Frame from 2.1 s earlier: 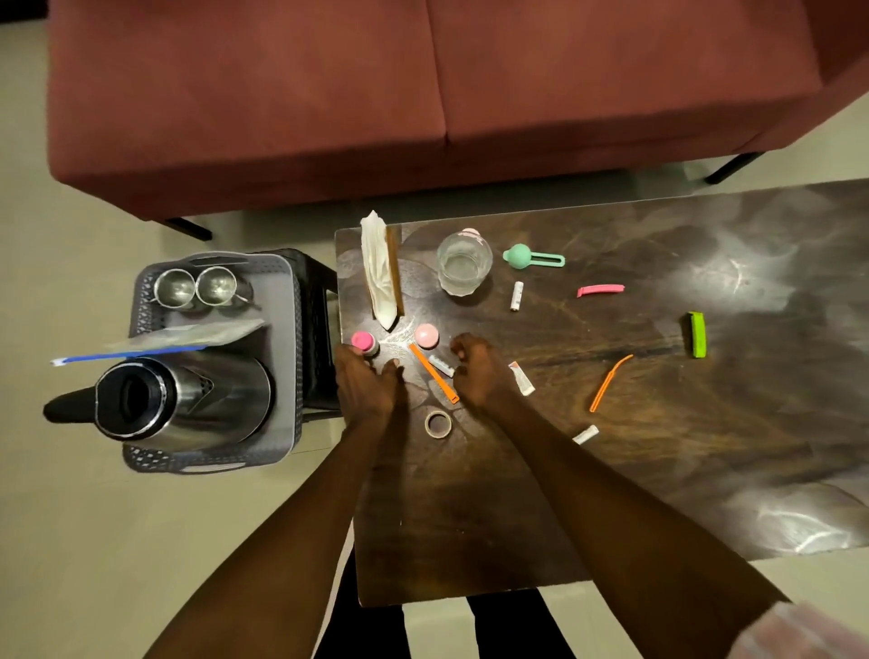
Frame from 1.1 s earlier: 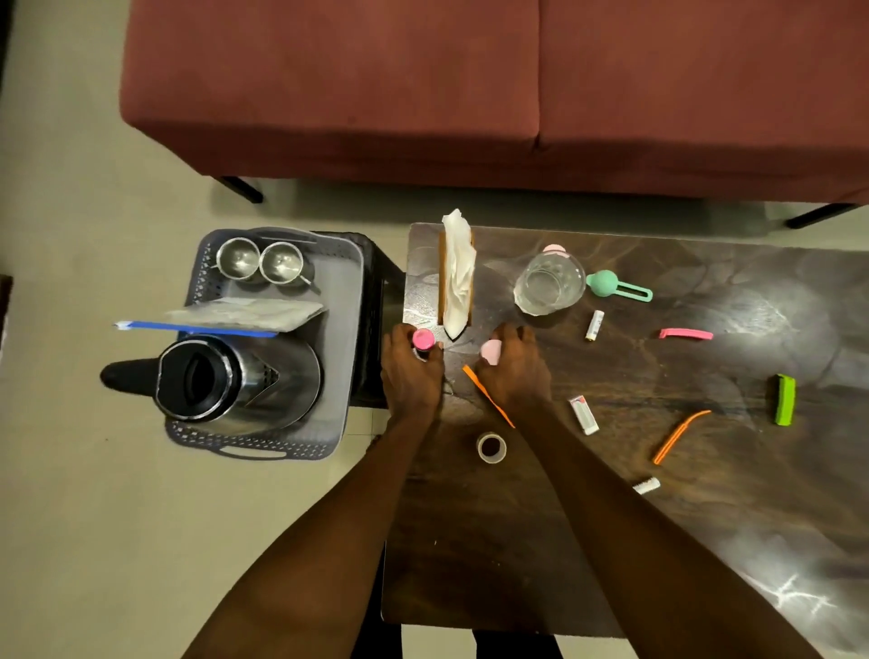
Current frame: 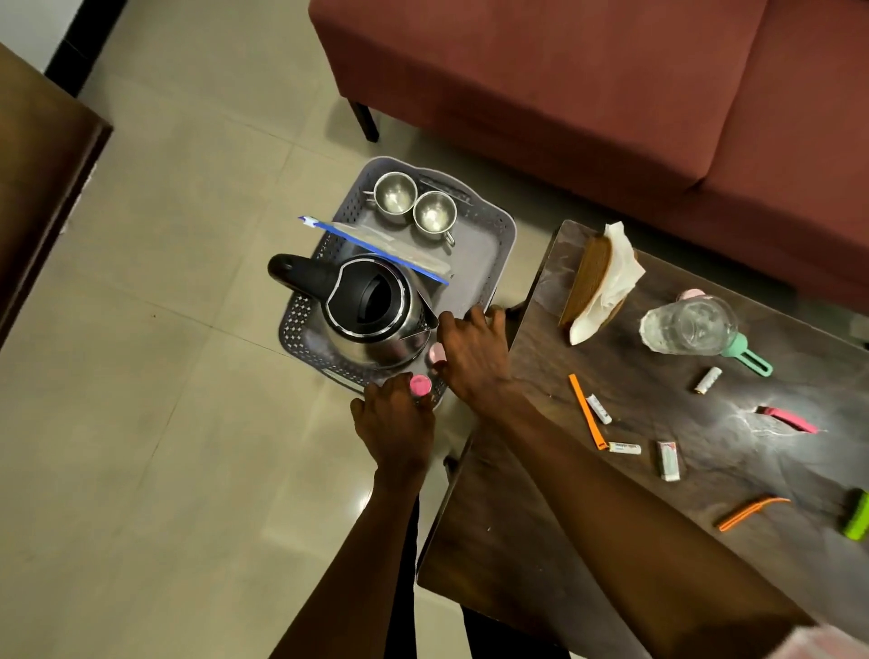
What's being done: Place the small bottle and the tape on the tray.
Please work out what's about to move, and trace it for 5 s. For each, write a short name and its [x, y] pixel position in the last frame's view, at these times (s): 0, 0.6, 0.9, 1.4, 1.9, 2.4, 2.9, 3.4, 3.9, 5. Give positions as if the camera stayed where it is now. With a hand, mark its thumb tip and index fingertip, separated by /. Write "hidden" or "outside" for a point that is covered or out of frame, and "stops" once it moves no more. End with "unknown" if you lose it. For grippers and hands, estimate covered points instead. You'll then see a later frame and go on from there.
small tape roll: [575, 461] [575, 461] [575, 461] [575, 461] [578, 462] [573, 452] [469, 377] [442, 355] [431, 363] [434, 361]
small white and red box: [668, 461] [668, 461] [668, 461] [668, 461] [667, 455] [675, 449] [575, 360] [460, 301] [445, 316] [448, 330]
left hand: [422, 400]/[414, 396] [419, 398]/[404, 390] [433, 404]/[399, 388] [573, 488]/[567, 457] [604, 493]/[583, 456] [592, 474]/[574, 449] [490, 386]/[458, 368] [446, 352]/[433, 356] [444, 354]/[417, 365] [508, 366]/[475, 359]
right hand: [438, 365]/[449, 327] [429, 372]/[442, 332] [461, 374]/[467, 349] [654, 492]/[661, 478] [675, 489]/[690, 456] [683, 468]/[701, 437] [572, 373]/[576, 341] [450, 309]/[464, 286] [444, 318]/[457, 304] [566, 339]/[564, 330]

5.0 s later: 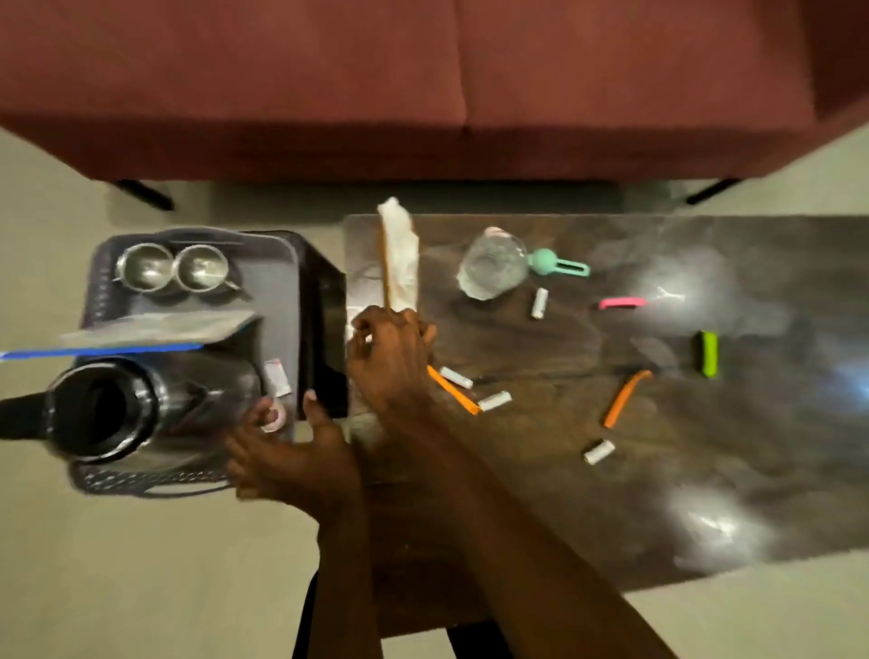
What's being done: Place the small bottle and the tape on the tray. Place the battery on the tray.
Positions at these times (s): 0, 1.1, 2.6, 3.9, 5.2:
white battery: [494, 401] [494, 401] [503, 391] [185, 224] hidden
white battery: [599, 451] [599, 451] [587, 388] [254, 239] [289, 223]
left hand: [305, 396]/[271, 405] [549, 481]/[547, 471] [506, 395]/[497, 387] [180, 197]/[181, 187] [261, 302]/[278, 291]
right hand: [360, 337]/[356, 328] [646, 479]/[646, 466] [579, 391]/[594, 383] [249, 244]/[238, 217] [273, 228]/[282, 204]

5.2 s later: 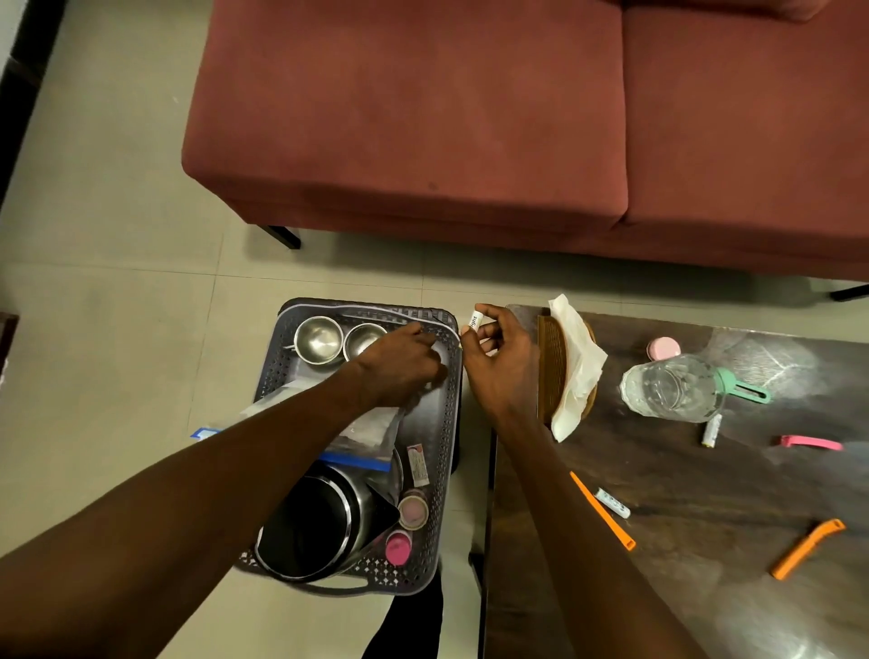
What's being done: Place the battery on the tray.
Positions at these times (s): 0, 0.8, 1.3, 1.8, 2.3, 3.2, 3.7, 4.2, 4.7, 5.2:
white battery: hidden [409, 326] [404, 328] [404, 331] [400, 333] [399, 341] stops
white battery: [479, 322] [446, 339] [434, 336] [421, 338] [414, 341] [409, 343] stops
left hand: [428, 391]/[442, 379] [420, 335]/[423, 313] [401, 339]/[408, 326] [403, 333]/[402, 314] [397, 339]/[388, 321] [398, 352]/[392, 328] [402, 356]/[393, 321] [515, 318]/[509, 292] [652, 500]/[656, 487] [621, 501]/[628, 493]
right hand: [468, 328]/[478, 303] [436, 345]/[451, 319] [430, 346]/[433, 321] [421, 342]/[431, 313] [409, 344]/[427, 318] [410, 352]/[420, 320] [409, 354]/[421, 321] [530, 379]/[537, 363] [726, 543]/[737, 530] [747, 452]/[765, 446]

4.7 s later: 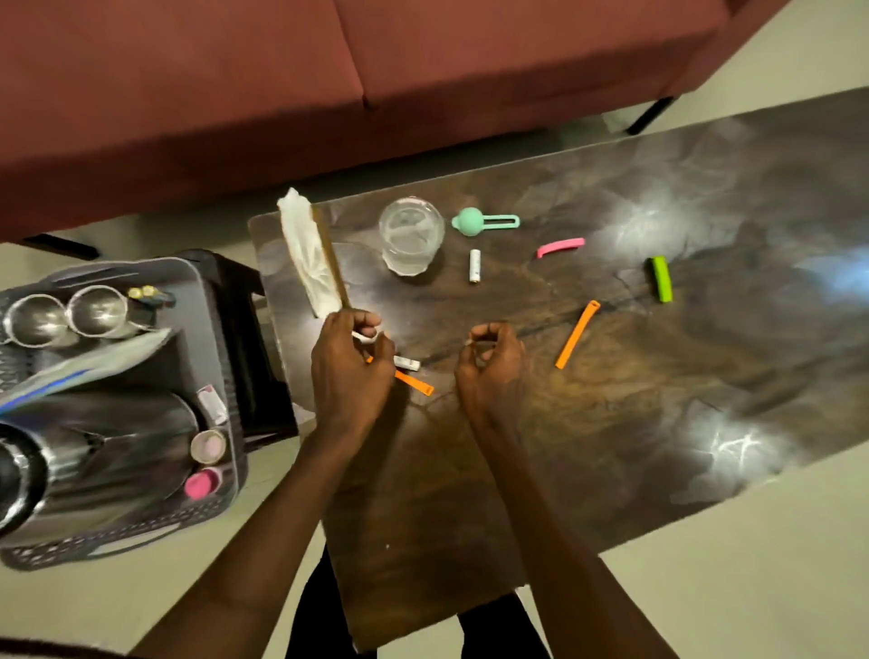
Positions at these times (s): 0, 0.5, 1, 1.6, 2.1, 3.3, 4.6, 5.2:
white battery: [406, 363] [406, 365] [413, 360] [371, 295] [25, 268] hidden hidden hidden
white battery: [475, 265] [475, 265] [485, 273] [460, 295] [211, 290] [160, 307] [163, 303] [158, 309]
left hand: [380, 335]/[377, 322] [392, 354]/[391, 344] [425, 347]/[404, 352] [384, 296]/[390, 289] [33, 270]/[18, 257] [119, 310]/[100, 277] [128, 314]/[119, 268] [125, 303]/[124, 275]
right hand: [469, 348]/[474, 333] [482, 268]/[503, 258] [483, 273]/[498, 254] [465, 289]/[464, 270] [204, 287]/[176, 266] [151, 311]/[144, 280] [145, 308]/[142, 266] [143, 307]/[141, 281]

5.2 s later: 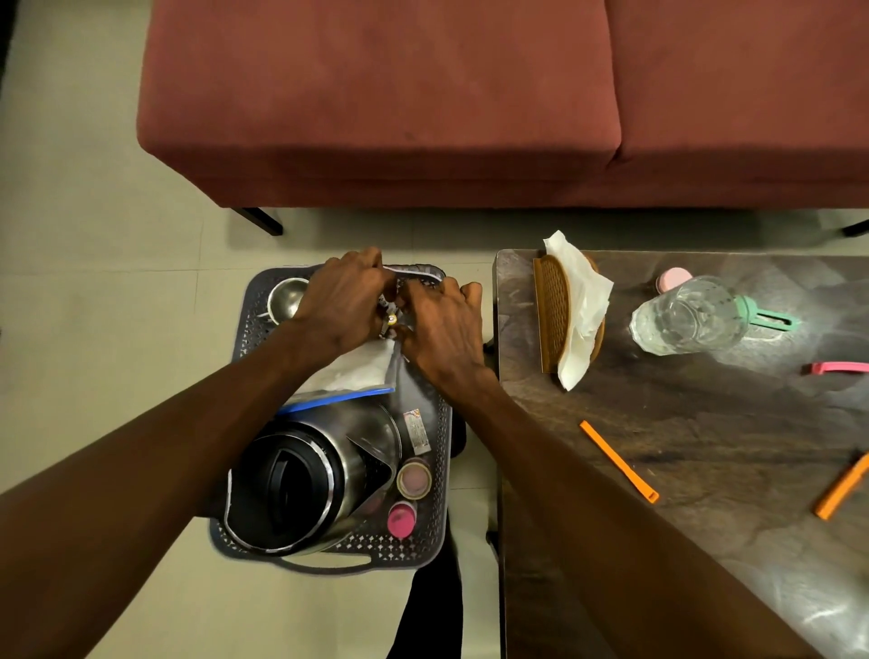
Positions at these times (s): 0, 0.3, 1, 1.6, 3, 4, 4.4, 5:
white battery: hidden [377, 296] hidden hidden [380, 297] [380, 297] [389, 311] hidden
white battery: [384, 297] [384, 297] [384, 297] [384, 297] [425, 282] [419, 290] [418, 289] [434, 286]
white battery: [392, 319] [395, 318] [372, 328] stops
left hand: [387, 312]/[393, 284] [360, 293]/[372, 279] [342, 292]/[342, 267] [348, 274]/[347, 268] [365, 275]/[342, 277] [359, 274]/[337, 285] [370, 281]/[349, 292] [387, 305]/[386, 294]
right hand: [398, 319]/[406, 294] [394, 324]/[405, 295] [397, 301]/[405, 301] [404, 307]/[411, 307] [424, 287]/[431, 268] [414, 298]/[424, 272] [408, 298]/[422, 272] [435, 291]/[439, 273]

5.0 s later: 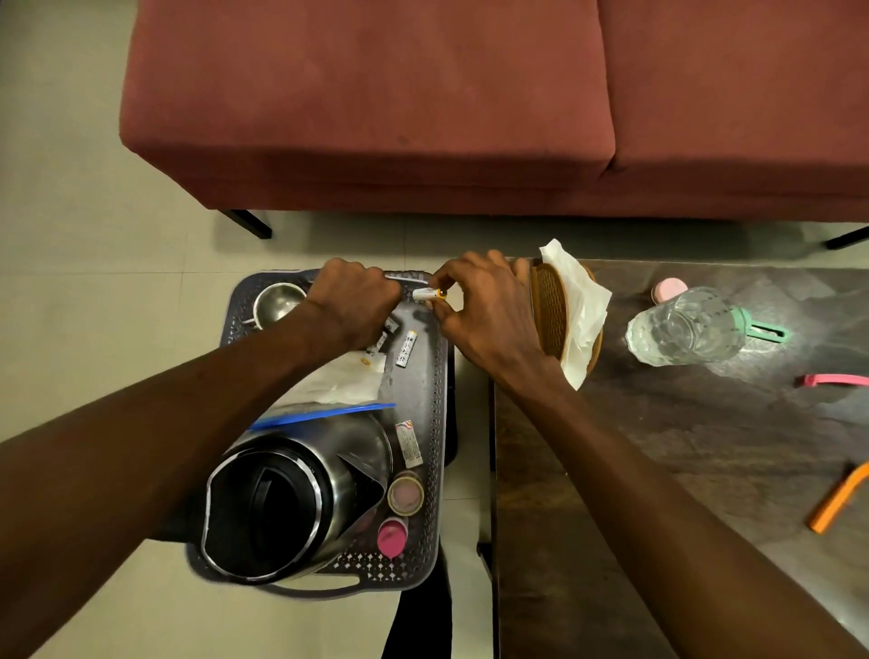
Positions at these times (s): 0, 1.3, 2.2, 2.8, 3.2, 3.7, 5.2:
white battery: [406, 349] [406, 349] [406, 349] [406, 349] [406, 349] [406, 349] [426, 332]
white battery: hidden [396, 321] hidden hidden hidden [368, 316] hidden
white battery: [428, 294] [456, 304] [404, 303] [374, 302] stops
left hand: [379, 313]/[378, 301] [408, 334]/[392, 309] [377, 316]/[351, 306] [377, 317]/[350, 295] [372, 315]/[348, 289] [375, 318]/[348, 290] [370, 338]/[370, 329]
right hand: [429, 299]/[434, 280] [454, 308]/[462, 295] [383, 314]/[391, 298] [385, 310]/[386, 292] [382, 315]/[387, 295] [400, 311]/[395, 290] [428, 335]/[429, 319]

